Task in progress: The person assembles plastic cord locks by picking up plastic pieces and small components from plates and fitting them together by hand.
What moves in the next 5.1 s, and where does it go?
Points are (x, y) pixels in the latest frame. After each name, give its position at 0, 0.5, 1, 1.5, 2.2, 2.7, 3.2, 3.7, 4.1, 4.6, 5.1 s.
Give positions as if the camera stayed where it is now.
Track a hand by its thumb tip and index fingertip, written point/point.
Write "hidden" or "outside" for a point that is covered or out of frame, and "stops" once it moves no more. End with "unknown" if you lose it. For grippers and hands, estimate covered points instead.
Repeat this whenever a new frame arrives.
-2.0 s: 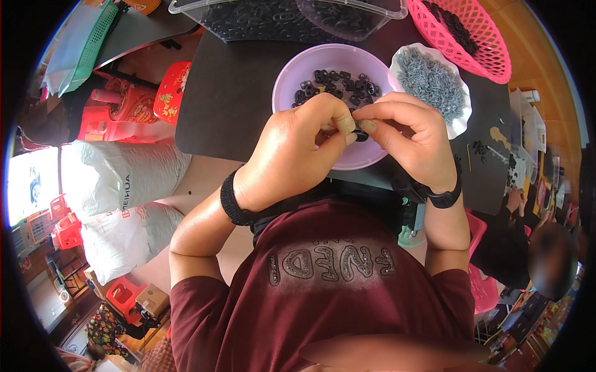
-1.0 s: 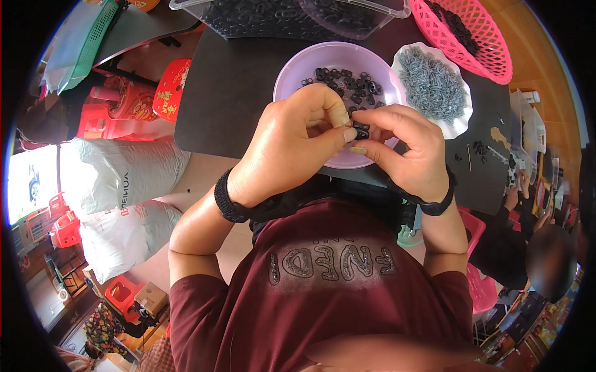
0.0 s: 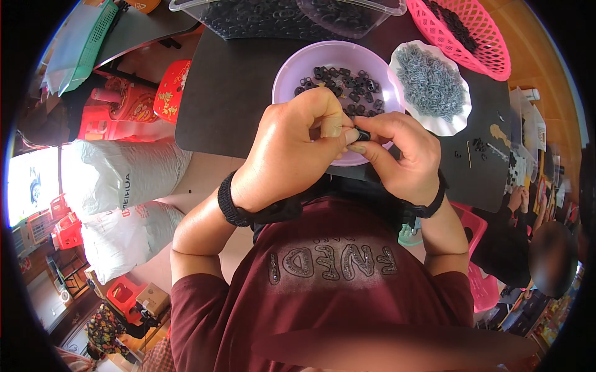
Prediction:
black plastic cord lock: (362, 135) (361, 128) (491, 51) hidden hidden hidden hidden hidden hidden hidden hidden
black plastic cord lock plunger: hidden hidden hidden hidden hidden hidden (356, 81) (369, 96) (364, 97) (366, 100) (363, 102)
left hand: (351, 133)/(326, 132) (346, 127)/(324, 131) (314, 69)/(316, 65) (312, 82)/(312, 78) (320, 94)/(318, 88) (318, 97)/(319, 90) (351, 88)/(353, 77) (359, 98)/(362, 86) (353, 102)/(354, 85) stops
right hand: (360, 144)/(362, 122) (357, 139)/(360, 115) (478, 54)/(482, 41) (458, 62)/(459, 49) (374, 112)/(369, 107) (436, 82)/(438, 77) (439, 87)/(437, 81) (380, 114)/(382, 94) (374, 116)/(381, 97) (375, 117)/(384, 102) (371, 118)/(377, 104)

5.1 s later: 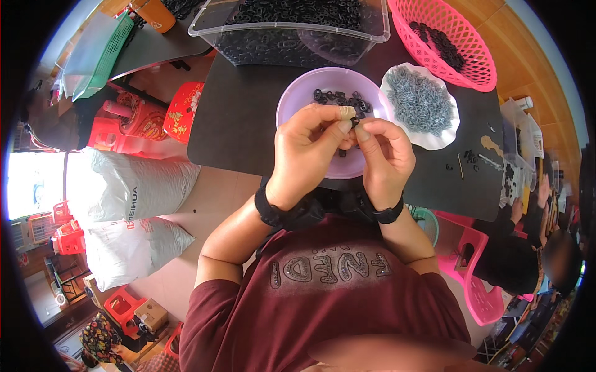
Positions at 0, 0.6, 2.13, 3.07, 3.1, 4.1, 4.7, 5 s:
black plastic cord lock plunger: (355, 122) (379, 115) (381, 131) (371, 126) (368, 127) (351, 132) (351, 136) hidden
left hand: (344, 124)/(347, 111) (337, 125)/(340, 117) (335, 151)/(335, 147) (348, 140)/(347, 126) (348, 141)/(347, 127) (340, 141)/(336, 132) stops
right hand: (362, 135)/(367, 123) (379, 121)/(375, 110) (381, 135)/(378, 124) (376, 129)/(371, 121) (375, 128)/(369, 121) (357, 136)/(354, 128) (350, 154)/(349, 126) (351, 150)/(351, 129)

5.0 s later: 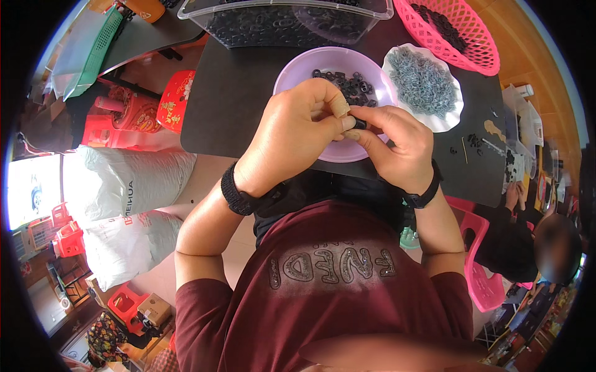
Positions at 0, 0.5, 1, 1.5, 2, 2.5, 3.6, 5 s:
black plastic cord lock body: (359, 124) (469, 39) hidden hidden hidden hidden hidden hidden
black plastic cord lock plunger: hidden hidden hidden (323, 75) (301, 83) (299, 89) (315, 94) (299, 85)
left hand: (345, 120)/(339, 115) (323, 84)/(323, 79) (339, 81)/(337, 78) (317, 82)/(317, 70) (295, 87)/(297, 74) (295, 87)/(297, 77) (309, 96)/(312, 88) (290, 86)/(295, 76)
right hand: (354, 132)/(355, 109) (467, 46)/(468, 38) (417, 75)/(415, 64) (347, 120)/(339, 113) (324, 123)/(305, 110) (362, 73)/(354, 61) (377, 88)/(376, 83) (324, 99)/(328, 95)

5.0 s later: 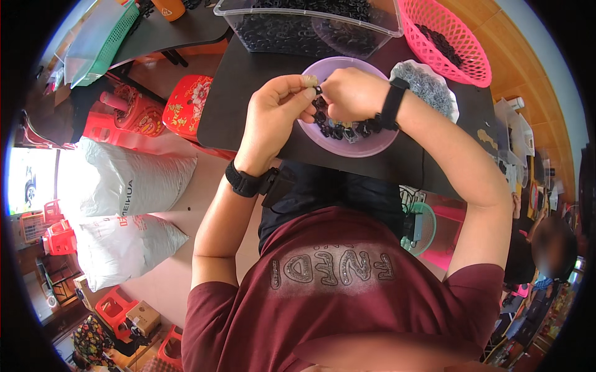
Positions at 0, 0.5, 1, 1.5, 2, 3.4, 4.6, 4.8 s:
black plastic cord lock plunger: (318, 90) (354, 103) (366, 112) (368, 114) (366, 112) (417, 106) (411, 111) (397, 113)
left hand: (310, 90)/(314, 83) (345, 104)/(349, 93) (357, 107)/(358, 97) (359, 110)/(359, 101) (359, 107)/(358, 100) (361, 107)/(363, 102) (360, 120)/(362, 114) (367, 124)/(370, 120)
right hand: (336, 107)/(340, 104) (373, 107)/(363, 103) (375, 108)/(368, 105) (376, 109)/(369, 104) (373, 108)/(369, 104) (429, 105)/(419, 100) (420, 108)/(411, 103) (408, 112)/(400, 104)

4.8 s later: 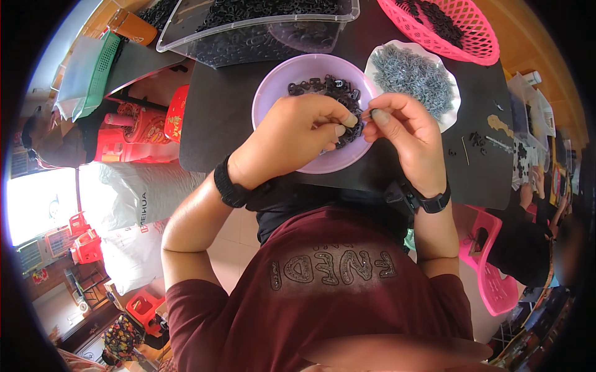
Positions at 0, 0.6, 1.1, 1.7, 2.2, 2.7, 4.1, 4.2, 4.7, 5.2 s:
black plastic cord lock plunger: (371, 113) (331, 125) (326, 126) (326, 128) (327, 123) hidden hidden hidden hidden hidden
black plastic cord lock body: (348, 129) (331, 137) (328, 137) (331, 137) (328, 128) (329, 130) (334, 125) (335, 125) (479, 35) hidden
left hand: (339, 129)/(344, 123) (321, 139)/(318, 122) (319, 139)/(314, 124) (320, 136)/(314, 124) (319, 130)/(310, 119) (319, 131)/(305, 123) (320, 123)/(308, 118) (321, 123)/(308, 118) (303, 83)/(305, 77) (330, 83)/(329, 78)
right hand: (383, 111)/(375, 101) (340, 125)/(334, 116) (335, 126)/(329, 116) (336, 126)/(330, 118) (330, 140)/(325, 116) (329, 145)/(324, 115) (334, 136)/(330, 112) (334, 134)/(331, 112) (468, 37)/(472, 28) (470, 42)/(473, 30)

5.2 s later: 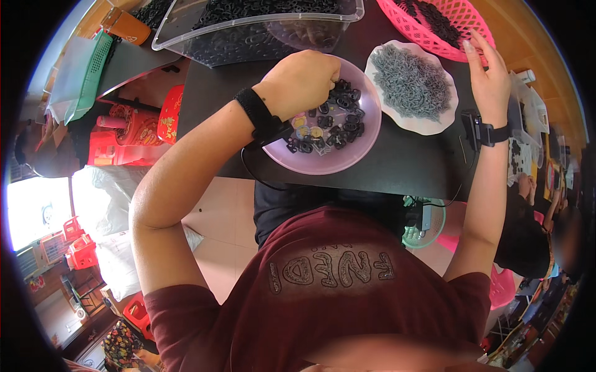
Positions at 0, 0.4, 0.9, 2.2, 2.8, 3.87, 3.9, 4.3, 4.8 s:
black plastic cord lock plunger: hidden hidden (318, 99) (309, 104) (307, 98) (335, 123) (336, 123) (335, 122) (337, 113)
left hand: (329, 83)/(328, 78) (319, 82)/(322, 74) (307, 102)/(313, 92) (298, 106)/(303, 96) (296, 101)/(301, 90) (325, 121)/(328, 109) (325, 121)/(329, 109) (326, 120)/(326, 109) (324, 111)/(320, 104)
right hand: (469, 43)/(472, 32) (372, 98)/(370, 96) (354, 103)/(360, 102) (352, 138)/(354, 134) (329, 140)/(332, 136) (352, 114)/(343, 106) (352, 113)/(344, 106) (346, 118)/(339, 112) (344, 118)/(346, 99)

